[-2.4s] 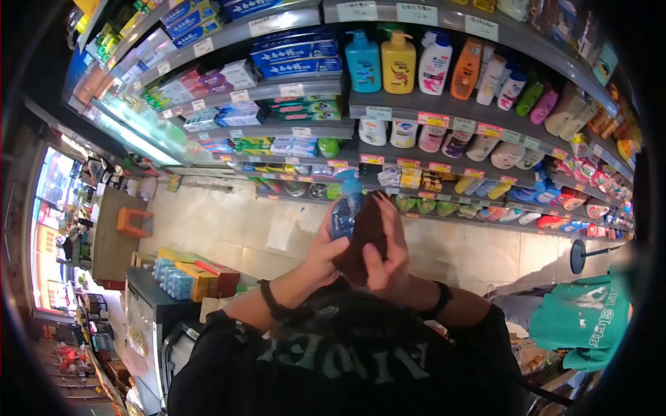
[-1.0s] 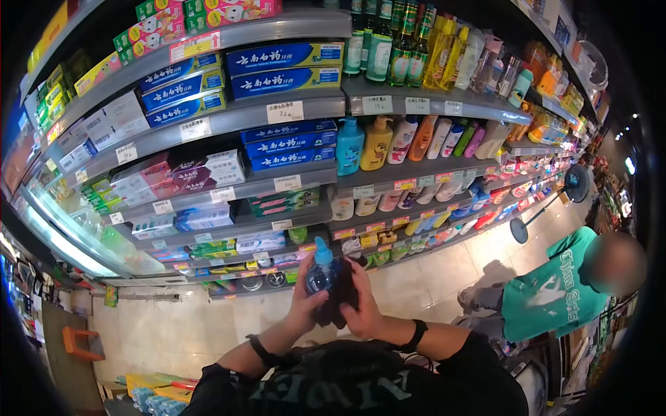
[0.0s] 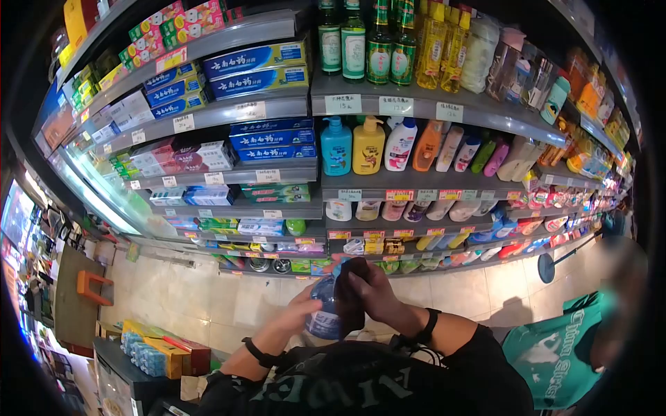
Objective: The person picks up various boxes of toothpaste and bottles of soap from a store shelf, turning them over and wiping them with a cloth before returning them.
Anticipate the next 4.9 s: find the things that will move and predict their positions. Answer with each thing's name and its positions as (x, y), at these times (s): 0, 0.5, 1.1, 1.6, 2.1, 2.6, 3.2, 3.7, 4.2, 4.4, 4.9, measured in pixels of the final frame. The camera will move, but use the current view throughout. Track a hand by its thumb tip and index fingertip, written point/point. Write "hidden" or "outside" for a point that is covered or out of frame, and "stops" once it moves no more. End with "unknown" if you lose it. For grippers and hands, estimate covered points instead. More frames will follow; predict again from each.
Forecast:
blue pump soap bottle: (324, 310) (299, 292) (261, 305) (293, 320) (375, 325) (364, 317) (221, 284) (222, 288) (272, 280) (314, 293) (391, 262)
dark brown cloth: (351, 294) (322, 293) (300, 280) (312, 310) (430, 284) (385, 274) (248, 280) (255, 264) (287, 291) (349, 278) (428, 304)
left hand: (319, 303)/(334, 278) (311, 316)/(307, 273) (259, 318)/(269, 285) (292, 339)/(306, 303) (361, 322)/(388, 301) (362, 322)/(351, 281) (204, 286)/(209, 262) (204, 294)/(221, 256) (279, 300)/(278, 258) (318, 320)/(310, 259) (397, 269)/(381, 242)
right hand: (344, 278)/(336, 259) (321, 281)/(333, 260) (311, 281)/(309, 252) (302, 317)/(307, 297) (448, 269)/(424, 268) (402, 272)/(371, 270) (245, 284)/(244, 270) (254, 270)/(245, 263) (282, 294)/(292, 267) (338, 289)/(336, 270) (427, 304)/(427, 287)

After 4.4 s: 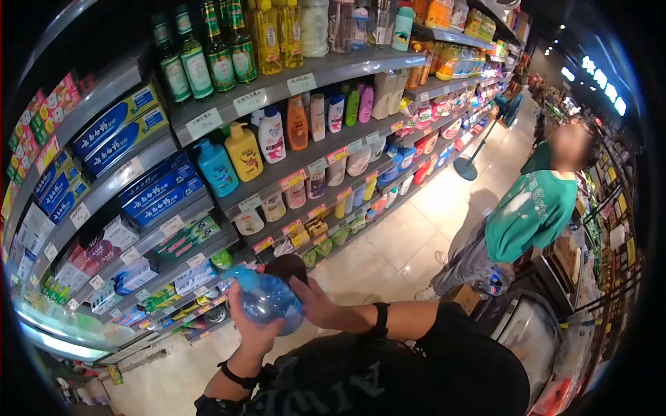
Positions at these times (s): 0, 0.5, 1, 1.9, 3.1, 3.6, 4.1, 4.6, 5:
blue pump soap bottle: (267, 300) (315, 237) (362, 252) (266, 264) (238, 258) (232, 255) (234, 254) (239, 251) (239, 251)
dark brown cloth: (288, 270) (373, 252) (384, 251) (278, 263) (249, 256) (248, 261) (248, 265) (248, 269) (225, 272)
green pump soap bottle: (221, 258) (221, 258) (221, 258) (221, 258) (213, 291) (212, 346) (217, 347) (217, 336) (222, 292)
left hand: (287, 320)/(244, 274) (325, 239)/(297, 226) (365, 270)/(356, 234) (239, 285)/(227, 280) (221, 290)/(203, 292) (218, 343)/(202, 345) (224, 346)/(207, 345) (226, 337)/(207, 332) (225, 299)/(216, 282)
right hand: (286, 286)/(274, 271) (371, 252)/(361, 239) (376, 251)/(368, 237) (268, 258)/(271, 249) (245, 255)/(241, 246) (237, 253)/(234, 246) (236, 247)/(230, 242) (246, 271)/(239, 258) (231, 273)/(227, 261)

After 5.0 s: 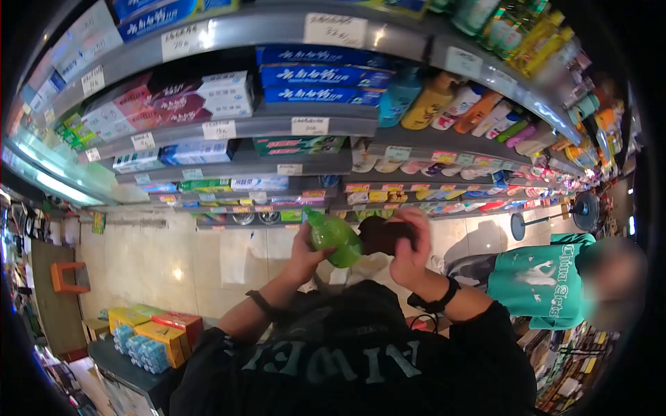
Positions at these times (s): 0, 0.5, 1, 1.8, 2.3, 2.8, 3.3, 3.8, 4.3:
dark brown cloth: (385, 236) (466, 292) (486, 306) (359, 391) (354, 381) (435, 333) (495, 309) (452, 324) (379, 349)
green pump soap bottle: (334, 239) (433, 290) (441, 310) (339, 323) (312, 353) (414, 297) (471, 304) (420, 341) (360, 326)
left hand: (335, 250)/(326, 221) (433, 297)/(438, 259) (447, 294)/(445, 273) (334, 357)/(323, 295) (315, 389)/(313, 305) (418, 315)/(412, 275) (473, 319)/(465, 278) (424, 358)/(416, 293) (363, 356)/(366, 291)
right hand: (393, 241)/(396, 225) (470, 300)/(469, 259) (483, 309)/(499, 287) (342, 387)/(381, 380) (349, 393)/(351, 333) (396, 355)/(435, 329) (484, 317)/(492, 280) (451, 319)/(432, 267) (346, 362)/(399, 342)

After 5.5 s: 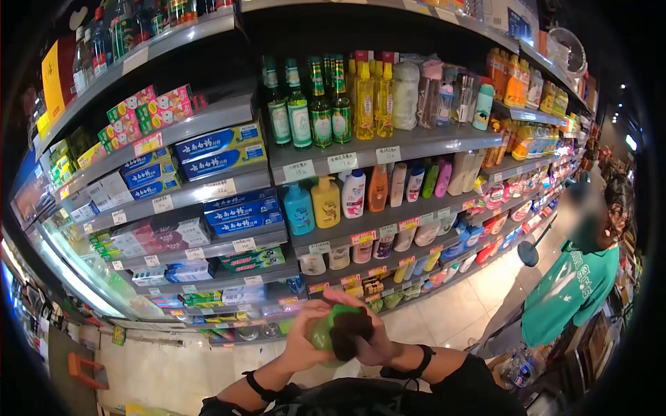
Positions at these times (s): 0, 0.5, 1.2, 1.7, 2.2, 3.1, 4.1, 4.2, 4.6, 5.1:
dark brown cloth: (350, 332) (343, 328) (279, 324) (266, 338) (265, 352) (380, 325) (374, 278) (373, 270) (419, 231) (425, 209)
green pump soap bottle: (325, 335) (330, 344) (282, 349) (255, 347) (274, 345) (349, 326) (344, 271) (360, 255) (411, 213) (414, 196)
left hand: (343, 353)/(327, 312) (355, 360)/(323, 315) (269, 348)/(277, 318) (250, 328)/(267, 335) (269, 324)/(291, 333) (324, 311)/(344, 306) (325, 260)/(345, 259) (340, 251)/(359, 249) (395, 239)/(387, 226) (351, 279)/(351, 279)
right hand: (342, 332)/(338, 296) (338, 333)/(327, 302) (283, 326)/(277, 297) (266, 335)/(266, 314) (268, 353)/(269, 322) (376, 326)/(364, 296) (362, 288)/(376, 257) (361, 277)/(378, 245) (409, 220)/(414, 206) (412, 202)/(419, 188)

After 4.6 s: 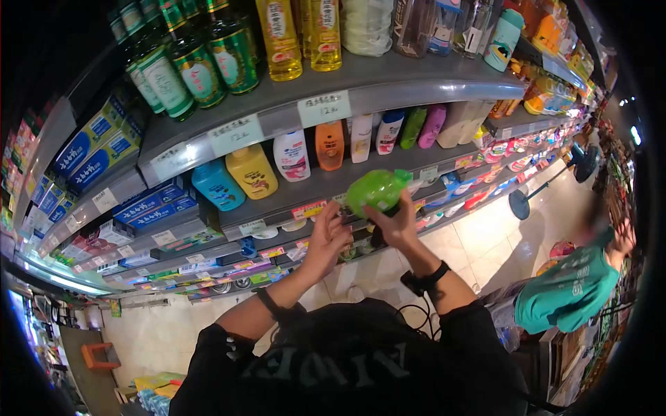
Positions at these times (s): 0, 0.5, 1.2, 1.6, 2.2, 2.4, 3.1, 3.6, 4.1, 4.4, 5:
dark brown cloth: (383, 227) (399, 178) (389, 241) (321, 320) (310, 347) (315, 345) (313, 330) (296, 333) (340, 359) (322, 363) (226, 410)
green pump soap bottle: (375, 192) (385, 154) stops
green pump soap bottle: hidden hidden hidden hidden hidden hidden (211, 272) (273, 333) (311, 344) (290, 340) (207, 381)
left hand: (345, 232)/(337, 207) (294, 267)/(296, 263) (238, 285)/(235, 281) (227, 262)/(227, 261) (229, 251)/(227, 244) (228, 248)/(226, 241) (214, 280)/(210, 274) (270, 347)/(267, 333) (303, 349)/(273, 316) (282, 356)/(272, 319) (186, 391)/(207, 350)
right hand: (367, 209)/(380, 183) (381, 167)/(393, 143) (390, 218)/(399, 206) (315, 310)/(320, 299) (300, 347)/(311, 334) (303, 345)/(314, 333) (301, 330)/(309, 314) (288, 352)/(276, 309) (318, 357)/(309, 328) (304, 361)/(301, 324) (229, 410)/(214, 406)

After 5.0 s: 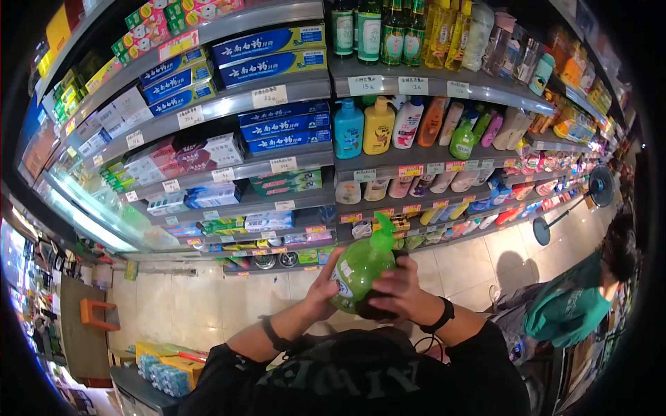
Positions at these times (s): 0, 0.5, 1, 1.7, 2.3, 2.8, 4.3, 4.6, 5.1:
dark brown cloth: (379, 305) (373, 279) (424, 281) (481, 234) (397, 262) (387, 276) (482, 228) (477, 221) (443, 210)
green pump soap bottle: (363, 270) (352, 281) (388, 291) (443, 245) (363, 252) (361, 265) (466, 231) (455, 208) (420, 203)
left hand: (337, 283)/(356, 246) (337, 253)/(358, 254) (378, 246)/(404, 257) (422, 232)/(452, 241) (364, 270)/(349, 234) (355, 279)/(348, 236) (478, 248)/(450, 213) (462, 224)/(434, 190) (421, 235)/(409, 176)
right hand: (374, 311)/(370, 298) (390, 281)/(380, 261) (395, 316)/(420, 263) (465, 254)/(469, 205) (389, 270)/(395, 226) (372, 278)/(391, 247) (485, 227)/(464, 214) (478, 221)/(472, 193) (448, 195)/(424, 186)

